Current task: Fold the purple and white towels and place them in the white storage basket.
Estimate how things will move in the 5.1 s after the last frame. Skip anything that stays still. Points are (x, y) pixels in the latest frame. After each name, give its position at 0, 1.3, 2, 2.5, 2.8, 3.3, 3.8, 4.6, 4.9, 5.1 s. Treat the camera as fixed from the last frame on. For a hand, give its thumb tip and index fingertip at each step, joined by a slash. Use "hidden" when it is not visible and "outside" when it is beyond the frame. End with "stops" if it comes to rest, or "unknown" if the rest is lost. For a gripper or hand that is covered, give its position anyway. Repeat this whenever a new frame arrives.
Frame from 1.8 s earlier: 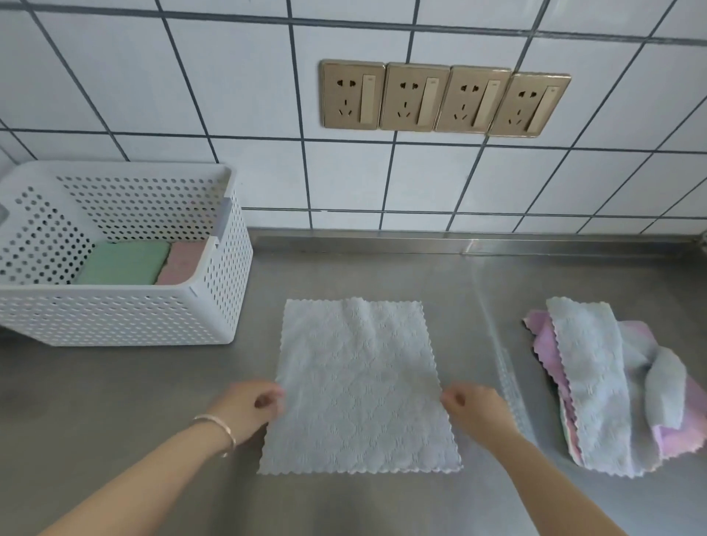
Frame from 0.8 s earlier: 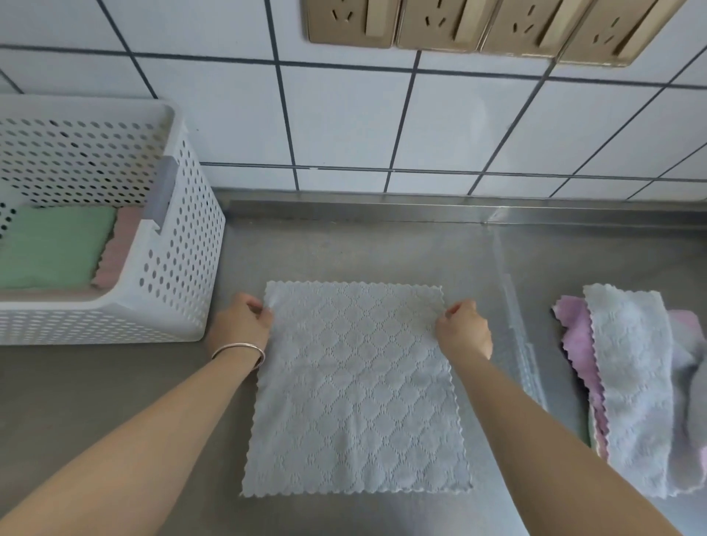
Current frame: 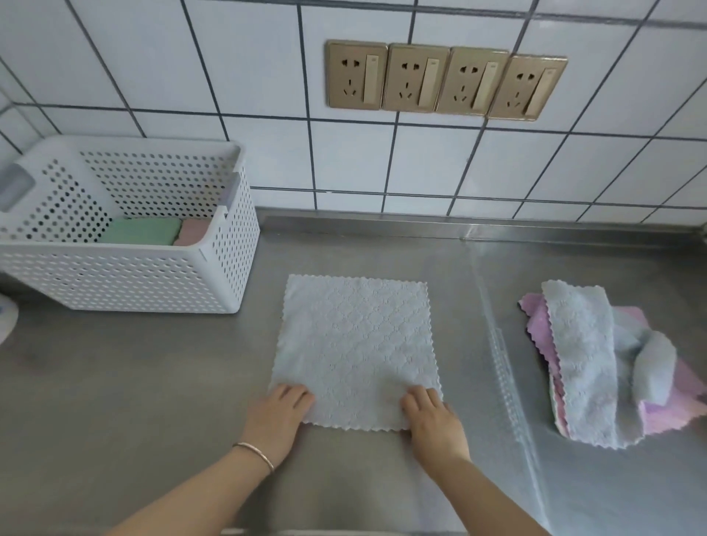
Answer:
purple and white towel: (356, 349) (354, 362) (354, 360) (359, 358) (353, 356) (354, 355) (309, 340) (314, 354) stops
left hand: (292, 415)/(308, 405) (281, 329)/(286, 332) (285, 324)/(277, 329) (326, 341)/(317, 322) (368, 373)/(365, 357) (376, 379)/(380, 340) (368, 323)/(365, 317) (281, 342)/(287, 336) (279, 343)/(285, 335) (276, 344)/(279, 335)
right hand: (424, 457)/(412, 427) (431, 339)/(428, 341) (430, 335)/(428, 338) (423, 339)/(440, 348) (425, 346)/(442, 356) (422, 372)/(426, 368) (359, 369)/(367, 349) (340, 392)/(332, 338) (333, 399)/(326, 344) (329, 378)/(315, 339)

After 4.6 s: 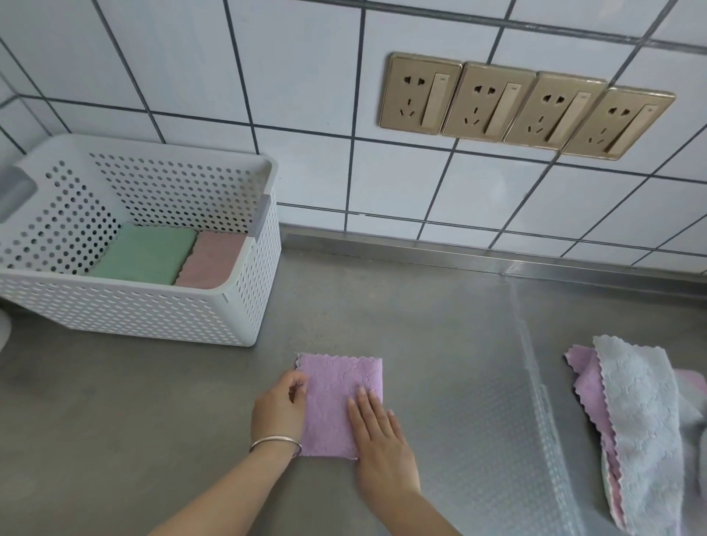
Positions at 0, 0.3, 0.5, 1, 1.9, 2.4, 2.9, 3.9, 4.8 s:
purple and white towel: (337, 403) (336, 403) (336, 402) (338, 396) (341, 436) (303, 412) (105, 183) (147, 252) (145, 248)
left hand: (301, 387)/(308, 380) (299, 387)/(305, 377) (295, 388)/(299, 376) (341, 415)/(331, 369) (301, 431)/(296, 432) (250, 406)/(233, 418) (40, 166)/(42, 164) (127, 258)/(133, 242) (248, 244)/(279, 238)
right hand: (365, 453)/(359, 388) (358, 460)/(351, 393) (356, 439)/(343, 393) (347, 402)/(357, 363) (375, 433)/(374, 445) (348, 410)/(357, 436) (148, 172)/(158, 178) (152, 265)/(168, 230) (243, 238)/(250, 223)

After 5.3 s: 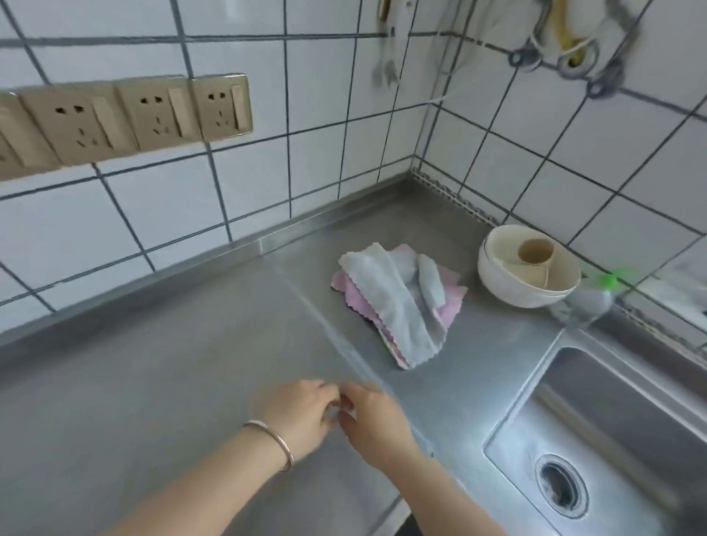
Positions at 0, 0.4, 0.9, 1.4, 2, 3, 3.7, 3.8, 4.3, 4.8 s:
purple and white towel: (395, 301) (404, 294) (395, 279) (388, 259) (260, 332) (199, 447) (213, 441) (214, 441) (204, 437) (206, 439)
left hand: (340, 405)/(346, 390) (414, 352)/(415, 350) (434, 303)/(424, 300) (411, 271)/(410, 272) (159, 284)/(119, 327) outside (63, 428)/(74, 439) (60, 430)/(73, 441) (151, 461)/(140, 437) outside/(136, 529)
right hand: (340, 403)/(340, 396) (456, 343)/(448, 327) (442, 291)/(435, 295) (420, 262)/(417, 267) (318, 216)/(300, 226) (284, 460)/(303, 453) (252, 327)/(260, 343) (257, 327)/(265, 339) (248, 409)/(240, 398) (309, 525)/(285, 480)

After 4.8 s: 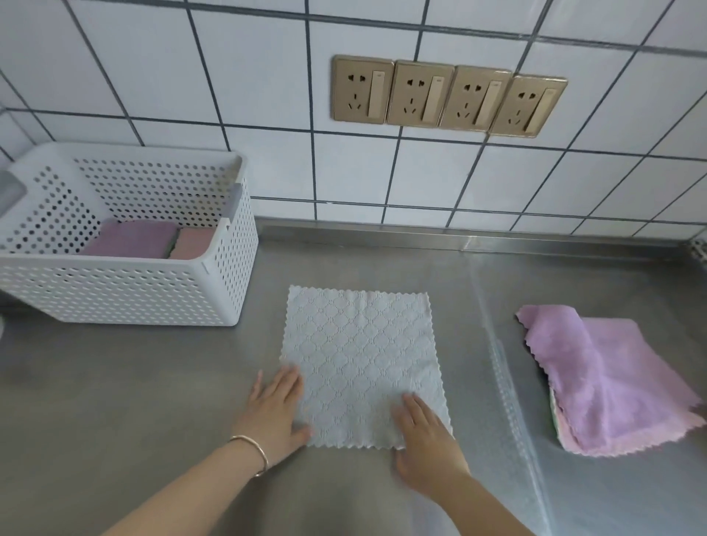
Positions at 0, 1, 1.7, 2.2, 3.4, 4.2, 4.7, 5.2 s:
purple and white towel: (360, 367) (351, 393) (351, 372) (356, 370) (304, 359) (309, 366) (303, 372) (307, 373)
left hand: (311, 434)/(296, 389) (278, 379)/(272, 393) (276, 345)/(273, 340) (314, 357)/(302, 342) (356, 343)/(350, 337) (283, 344)/(277, 350) (259, 355)/(260, 352) (299, 373)/(288, 344)
right hand: (400, 495)/(395, 444) (436, 392)/(445, 404) (417, 340)/(414, 348) (425, 343)/(436, 345) (353, 396)/(359, 372) (337, 422)/(320, 353) (335, 408)/(317, 374) (318, 387)/(322, 352)

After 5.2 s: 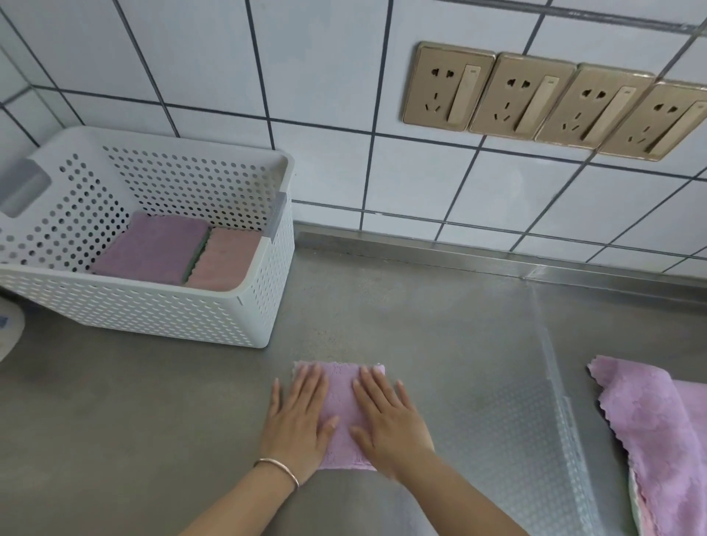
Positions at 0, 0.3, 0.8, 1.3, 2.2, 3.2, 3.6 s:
purple and white towel: (340, 413) (341, 411) (341, 416) (356, 445) (189, 207) (225, 255) (185, 233)
left hand: (332, 413)/(321, 374) (332, 403)/(315, 364) (305, 407)/(289, 407) (306, 426)/(299, 437) (162, 198)/(177, 204) (203, 279)/(230, 236) (226, 186)/(226, 203)
right hand: (352, 432)/(358, 387) (350, 429)/(360, 384) (385, 420)/(388, 406) (398, 430)/(406, 443) (255, 209)/(262, 203) (232, 237)/(258, 252) (231, 191)/(235, 201)

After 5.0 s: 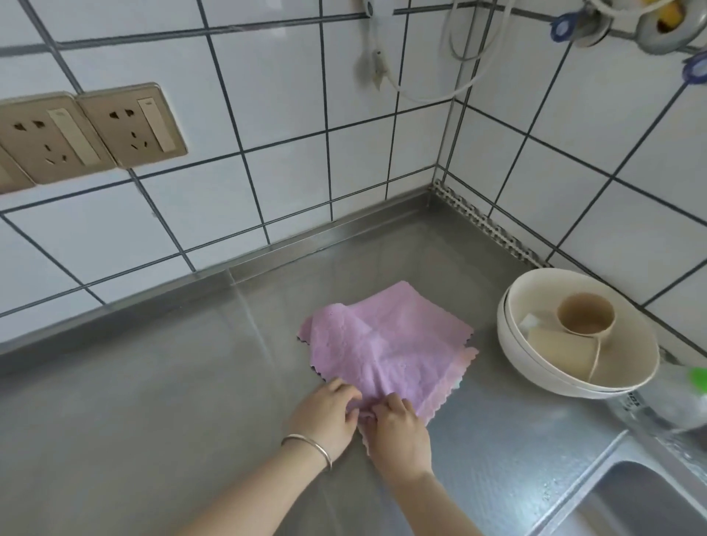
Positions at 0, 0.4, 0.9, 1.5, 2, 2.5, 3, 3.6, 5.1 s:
purple and white towel: (384, 347) (382, 331) (325, 274) outside outside (123, 528) (142, 527) (109, 533) (114, 519)
left hand: (357, 398)/(365, 388) (365, 391)/(360, 399) (206, 230)/(225, 231) outside outside outside (7, 479)/(2, 489) outside outside
right hand: (360, 424)/(372, 444) (402, 384)/(395, 394) (421, 182)/(412, 193) (107, 214)/(98, 222) outside (209, 399)/(214, 394) (214, 390)/(235, 385) outside (212, 437)/(223, 438)

